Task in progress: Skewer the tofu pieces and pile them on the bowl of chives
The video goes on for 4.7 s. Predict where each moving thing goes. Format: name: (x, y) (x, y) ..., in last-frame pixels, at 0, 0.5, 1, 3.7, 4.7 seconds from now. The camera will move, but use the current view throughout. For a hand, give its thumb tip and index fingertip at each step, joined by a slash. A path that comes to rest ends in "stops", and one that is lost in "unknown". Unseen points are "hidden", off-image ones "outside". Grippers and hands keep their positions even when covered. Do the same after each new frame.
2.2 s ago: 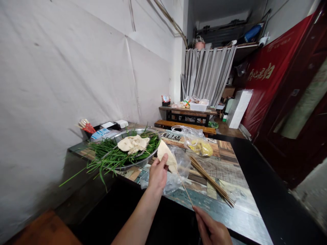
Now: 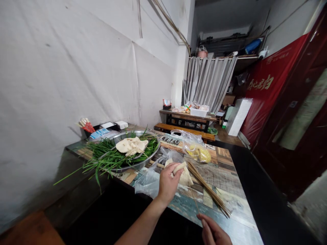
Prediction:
white tofu slice: (184, 174) (181, 174) (181, 174) (133, 140) (137, 144)
bamboo skewer: (192, 200) (193, 200) (191, 199) (136, 153) hidden
left hand: (183, 169)/(182, 165) (177, 163)/(179, 161) (179, 163)/(180, 162) (127, 133)/(126, 134) (172, 199)/(176, 189)

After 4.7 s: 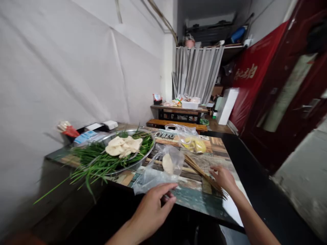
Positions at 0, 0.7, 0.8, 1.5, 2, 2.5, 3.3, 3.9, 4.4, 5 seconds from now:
white tofu slice: (168, 163) (168, 163) (168, 163) (168, 163) hidden hidden (167, 163) (174, 164) (170, 157) (168, 155)
bamboo skewer: hidden hidden hidden hidden (199, 154) (189, 149) hidden hidden (197, 181) (195, 178)
bundle of bamboo skewers: (204, 175) (211, 171) (211, 170) (214, 166) (212, 166) (214, 168) (214, 181) stops
clear plastic bag: (159, 171) (159, 171) (159, 171) (159, 171) (159, 171) (159, 171) (163, 182) (167, 183) (172, 185) (172, 185)
left hand: (176, 197)/(178, 186) (201, 160)/(199, 163) (201, 160)/(200, 161) (189, 137)/(188, 140) (192, 137)/(191, 137) (182, 131)/(183, 132) (168, 166)/(162, 165) (177, 162)/(175, 161) (172, 158)/(168, 155) (171, 155)/(166, 154)
right hand: (209, 169)/(208, 169) (223, 190)/(221, 188) (225, 190)/(222, 186) (228, 189)/(224, 186) (221, 177)/(226, 184) (222, 181)/(220, 182) (166, 163)/(167, 162) unknown

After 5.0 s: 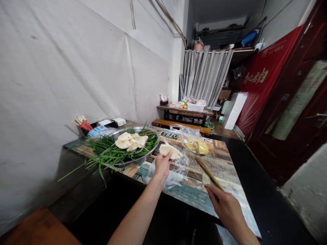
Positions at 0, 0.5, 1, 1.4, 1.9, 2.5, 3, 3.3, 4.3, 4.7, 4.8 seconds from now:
white tofu slice: (171, 152) (171, 151) (171, 152) (174, 154) (178, 157) (185, 161) (185, 161) (185, 162) (189, 163) stops
bamboo skewer: (195, 174) (195, 175) (195, 176) (196, 177) (199, 179) (202, 179) (202, 178) (201, 178) (202, 177) (202, 179) (202, 180)
left hand: (174, 151)/(170, 150) (173, 151)/(169, 150) (174, 152)/(170, 151) (178, 154)/(175, 153) (179, 155)/(178, 155) (183, 155)/(182, 155) (181, 154)/(180, 154) (180, 156)/(179, 155) (184, 156)/(184, 155) (182, 153)/(181, 156) (182, 154)/(181, 156)
right hand: (208, 191)/(204, 187) (210, 192)/(205, 189) (210, 194)/(205, 190) (210, 192)/(205, 189) (213, 191)/(208, 191) (211, 188)/(206, 190) (211, 191)/(205, 182) (211, 189)/(204, 182) (209, 187)/(203, 180) unknown

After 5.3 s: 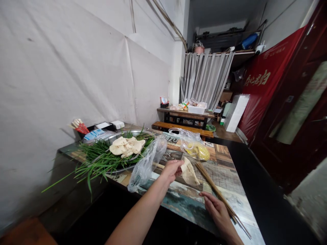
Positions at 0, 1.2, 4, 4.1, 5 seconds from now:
white tofu slice: (189, 172) (159, 138) (131, 138) stops
bamboo skewer: (201, 191) (161, 161) hidden hidden hidden
plastic bag of yellow tofu: (196, 150) (196, 150) (194, 136) (196, 134) (202, 112)
left hand: (186, 161)/(184, 163) (147, 176)/(143, 161) unknown
right hand: (205, 198)/(200, 196) (163, 169)/(161, 172) (194, 144)/(194, 146) (194, 146)/(195, 148) (212, 132)/(211, 144)

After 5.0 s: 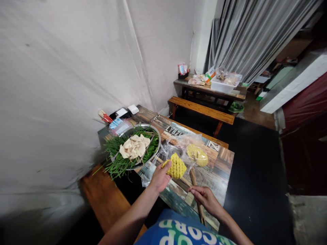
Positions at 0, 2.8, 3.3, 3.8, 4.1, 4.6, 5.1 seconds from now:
bundle of bamboo skewers: (197, 194) (198, 183) (195, 180) (190, 185) (184, 180) stops
yellow lattice tofu piece: (175, 167) (132, 147) stops
bamboo skewer: (186, 184) (127, 163) stops
yellow lattice tofu piece: hidden (196, 150) (183, 157) (173, 157) (173, 158) (194, 149) (197, 151)
left hand: (171, 162)/(173, 160) (203, 148)/(202, 149) (182, 156)/(182, 152) (171, 155)/(173, 151) (171, 153)/(172, 152) (196, 145)/(195, 144) (197, 155)/(195, 141)
right hand: (191, 190)/(188, 195) (203, 195)/(203, 199) (194, 179)/(195, 180) (186, 175)/(188, 177) (187, 170)/(188, 172) (188, 173)/(190, 176) (191, 167)/(191, 169)

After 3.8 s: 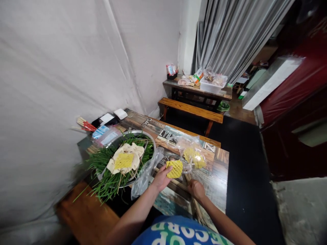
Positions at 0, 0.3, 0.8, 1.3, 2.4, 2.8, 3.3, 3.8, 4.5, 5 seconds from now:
bundle of bamboo skewers: (193, 194) (186, 189) stops
yellow lattice tofu piece: (174, 169) (174, 168) (193, 155) (197, 157) (186, 195) (175, 190) (195, 183) (182, 147) (188, 151) (196, 159)
bamboo skewer: hidden hidden hidden hidden (193, 170) (211, 160) (205, 179) (210, 167) (213, 202) (212, 168)
left hand: (172, 167)/(174, 161) (171, 163)/(172, 162) (195, 150)/(194, 149) (197, 161)/(193, 146) (188, 185)/(187, 189) (179, 193)/(181, 181) (197, 187)/(197, 175) (183, 147)/(184, 144) (187, 149)/(189, 145) (190, 151)/(193, 149)
right hand: (188, 185)/(190, 186) (188, 179)/(190, 180) (191, 184)/(193, 187) (194, 176)/(194, 178) (189, 164)/(188, 165) (210, 149)/(207, 152) (202, 173)/(200, 175) (207, 164)/(204, 165) (204, 180)/(202, 177) (202, 160)/(205, 163)

